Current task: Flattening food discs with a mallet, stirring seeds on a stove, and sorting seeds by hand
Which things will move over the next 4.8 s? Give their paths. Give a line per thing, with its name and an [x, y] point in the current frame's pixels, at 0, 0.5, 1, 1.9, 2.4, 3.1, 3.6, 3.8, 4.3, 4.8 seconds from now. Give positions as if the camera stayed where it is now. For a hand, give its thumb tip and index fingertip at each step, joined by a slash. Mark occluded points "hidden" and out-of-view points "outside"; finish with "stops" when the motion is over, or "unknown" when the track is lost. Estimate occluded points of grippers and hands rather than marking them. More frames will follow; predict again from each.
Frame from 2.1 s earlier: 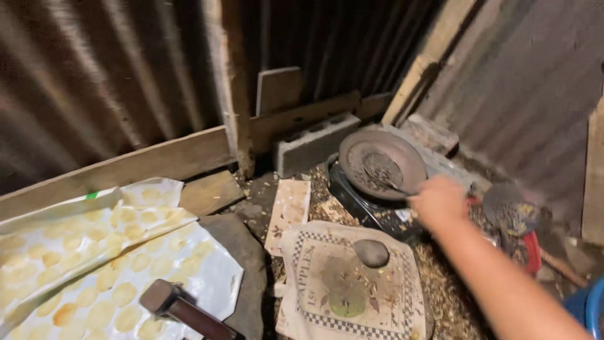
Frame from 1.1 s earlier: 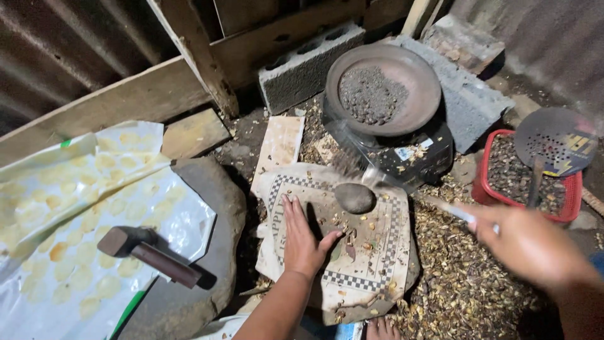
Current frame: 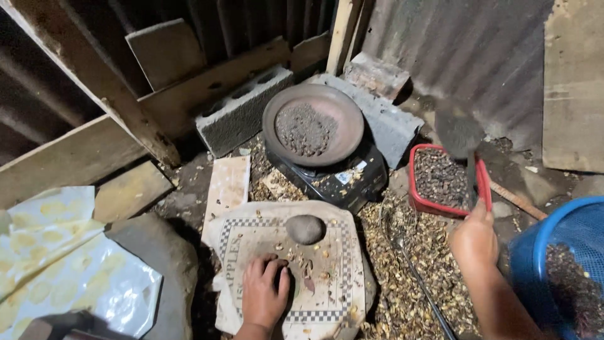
perforated metal skimmer with wooden handle: [470, 156] [354, 134] [338, 127] [337, 136] stops
round grey stone: [305, 229] [305, 229] [305, 229] [305, 229] [315, 248] [300, 258] [293, 250] [296, 247] [282, 260] [295, 259]
left hand: [286, 273]/[284, 265] [283, 272]/[283, 266] [286, 274]/[283, 266] [277, 277]/[272, 263] [291, 275]/[284, 265] [282, 270]/[280, 265] [275, 275]/[273, 265] [275, 273]/[273, 267] [272, 276]/[268, 263] [279, 270]/[274, 267]
right hand: [466, 219]/[480, 202] [386, 155]/[377, 147] [364, 169]/[362, 157] [314, 209]/[306, 187] [313, 256]/[307, 234] [297, 275]/[295, 254] [284, 262]/[283, 241] [280, 256]/[283, 239] [274, 273]/[271, 251] [285, 268]/[285, 249]

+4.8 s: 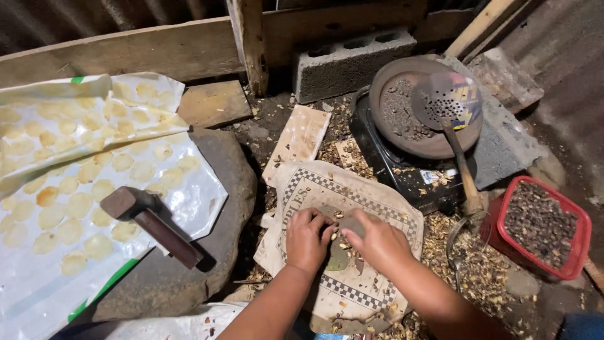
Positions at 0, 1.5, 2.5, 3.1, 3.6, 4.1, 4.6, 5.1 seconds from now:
round grey stone: [352, 228] [340, 225] [356, 224] [342, 218] [329, 224] [351, 228] [348, 218] [348, 214]
left hand: [332, 231]/[327, 226] [323, 231]/[323, 225] [334, 228]/[327, 225] [317, 231]/[317, 226] [316, 238]/[316, 223] [329, 230]/[324, 226] [319, 231]/[322, 222] [321, 230]/[321, 222]
right hand: [344, 232]/[348, 214] [338, 233]/[340, 214] [349, 228]/[354, 209] [338, 229]/[342, 215] [329, 225]/[333, 203] [344, 238]/[346, 217] [341, 222]/[346, 203] [342, 221]/[351, 204]

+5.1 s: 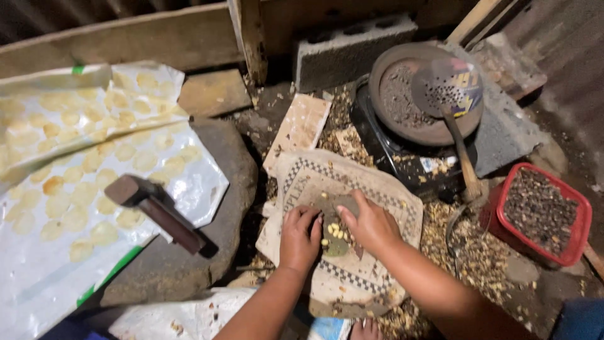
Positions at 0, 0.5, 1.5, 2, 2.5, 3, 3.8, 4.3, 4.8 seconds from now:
round grey stone: [347, 208] [343, 220] [382, 202] [385, 214] stops
left hand: [321, 223]/[320, 215] [325, 220]/[324, 216] [319, 231]/[318, 215] [297, 229]/[301, 212] [310, 259]/[316, 249] [333, 230]/[336, 228] [318, 292]/[312, 298] [326, 295]/[321, 312] [309, 240]/[312, 232]
right hand: [341, 214]/[351, 197] [337, 230]/[338, 209] [372, 218]/[373, 190] [352, 242]/[355, 238] [364, 228]/[365, 229] [352, 241]/[352, 238] [355, 225]/[353, 229] [349, 226]/[341, 226] [347, 248]/[341, 243]

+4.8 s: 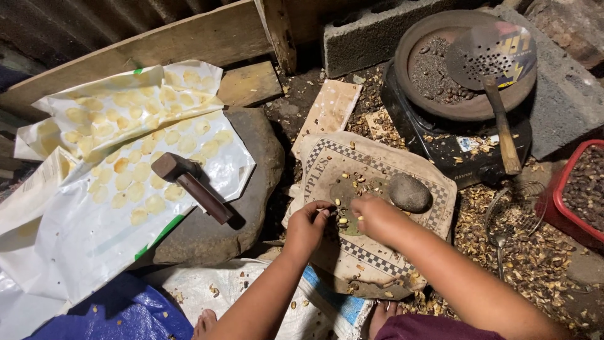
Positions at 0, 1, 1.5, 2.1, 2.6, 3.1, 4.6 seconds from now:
brown mallet: [182, 177] [182, 177] [182, 177] [182, 177] [182, 177] [182, 177] [227, 194]
white plastic sheet with flattened yellow discs: [146, 146] [146, 146] [146, 146] [146, 146] [146, 146] [146, 146] [124, 165]
handful of pale shelled seeds: [346, 214] [326, 219] [326, 256] [314, 245] [320, 243] [252, 181] [123, 199]
left hand: [326, 215]/[331, 208] [315, 200]/[329, 202] [329, 238]/[333, 247] [305, 226]/[318, 225] [313, 224]/[322, 225] [256, 158]/[262, 164] [170, 175]/[170, 173]
right hand: [364, 224]/[358, 219] [344, 204]/[334, 198] [354, 209]/[347, 206] [354, 211]/[346, 206] [358, 232]/[354, 225] [339, 166]/[337, 154] [231, 205]/[243, 191]

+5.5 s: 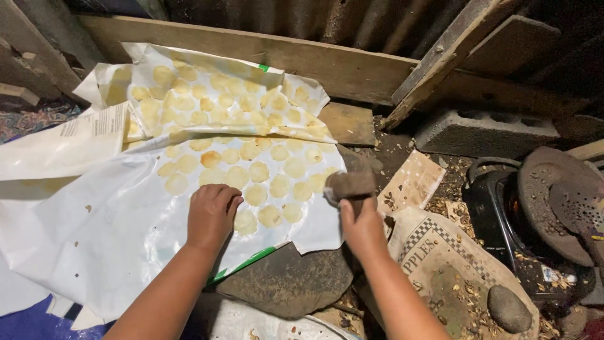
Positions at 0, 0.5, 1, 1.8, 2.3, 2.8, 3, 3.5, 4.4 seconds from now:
brown mallet: [353, 191] [399, 184] [357, 194] [388, 186] [332, 199] [387, 183] [321, 204] [330, 199] [343, 220]
left hand: [243, 199]/[240, 196] [330, 203]/[333, 181] [212, 210]/[208, 199] [316, 211]/[318, 188] [237, 211]/[241, 201] [316, 212]/[321, 190] [274, 210]/[272, 195] [256, 210]/[255, 204] [249, 215]/[245, 203]
right hand: [342, 205]/[361, 206] [373, 203]/[374, 208] [349, 206]/[368, 210] [353, 203]/[361, 228] [321, 217]/[338, 218] [357, 211]/[361, 211] [314, 225]/[331, 222] [324, 217]/[341, 220] [339, 234]/[351, 239]

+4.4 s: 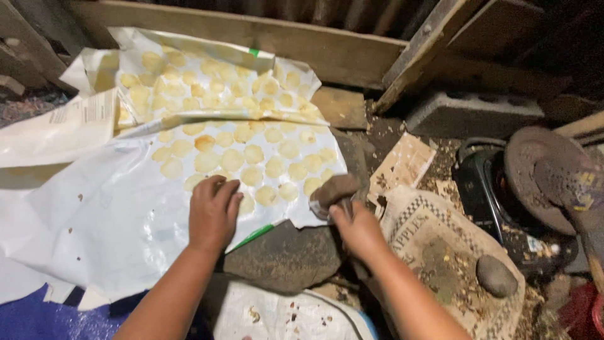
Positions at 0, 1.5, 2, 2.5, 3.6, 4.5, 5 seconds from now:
brown mallet: [336, 195] [331, 196] [313, 210] [312, 192] [318, 197] [291, 190] [314, 185]
left hand: [242, 194]/[238, 182] [278, 214]/[283, 205] [231, 205]/[231, 194] [208, 217]/[214, 203] [201, 205]/[201, 198] [222, 181]/[221, 175] [261, 216]/[257, 197]
right hand: [332, 209]/[344, 214] [330, 217]/[338, 220] [307, 226]/[325, 223] [306, 216]/[325, 214] [313, 222]/[320, 216] [286, 211]/[305, 216] [301, 221]/[302, 213]

